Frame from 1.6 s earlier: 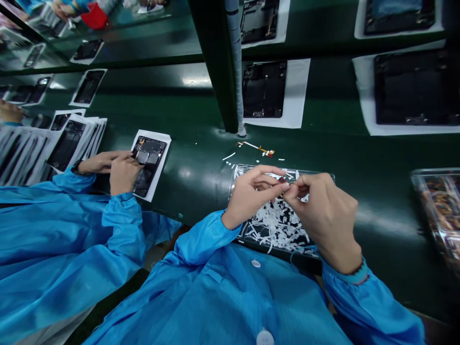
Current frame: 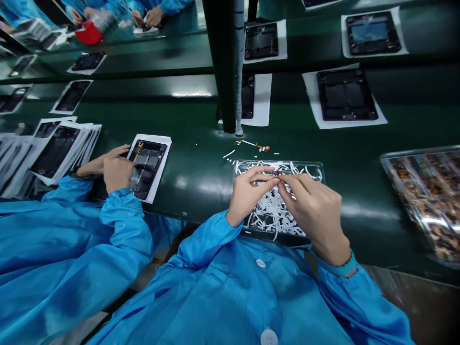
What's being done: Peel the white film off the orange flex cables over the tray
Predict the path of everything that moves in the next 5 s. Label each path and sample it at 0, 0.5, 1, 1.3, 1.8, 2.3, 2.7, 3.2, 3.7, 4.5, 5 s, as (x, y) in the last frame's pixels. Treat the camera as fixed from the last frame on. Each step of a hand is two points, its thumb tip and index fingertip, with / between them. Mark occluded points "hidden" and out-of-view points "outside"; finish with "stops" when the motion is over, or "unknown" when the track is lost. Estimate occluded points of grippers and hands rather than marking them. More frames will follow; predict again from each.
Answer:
orange flex cable: (278, 175) (285, 165) (276, 159) (207, 157) (194, 161) (194, 161) (194, 161) (194, 161) (194, 161) hidden hidden
orange flex cable: hidden hidden (308, 194) (286, 183) (289, 190) (292, 199) (295, 198) (286, 188) (281, 182) (288, 182) (289, 186)
left hand: (280, 180)/(274, 170) (284, 172)/(283, 163) (253, 167)/(254, 155) (193, 166)/(191, 163) (174, 143)/(173, 140) (292, 198)/(286, 185) (293, 200)/(289, 190) (285, 188)/(288, 185) (277, 184)/(280, 183) (280, 181)/(283, 174) (284, 185)/(284, 183)
right hand: (283, 187)/(280, 178) (290, 173)/(288, 174) (289, 186)/(292, 193) (288, 190)/(291, 193) (296, 184)/(296, 185) (294, 202)/(295, 205) (297, 206)/(294, 199) (290, 197)/(284, 192) (284, 194)/(277, 188) (292, 190)/(289, 187) (292, 192)/(288, 182)

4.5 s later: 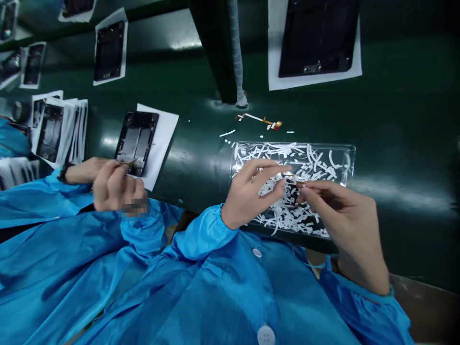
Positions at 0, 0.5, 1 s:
left hand: (286, 182)/(291, 174) (291, 185)/(292, 182) (278, 177)/(290, 170)
right hand: (300, 193)/(297, 188) (300, 195)/(297, 183) (310, 197)/(306, 185)

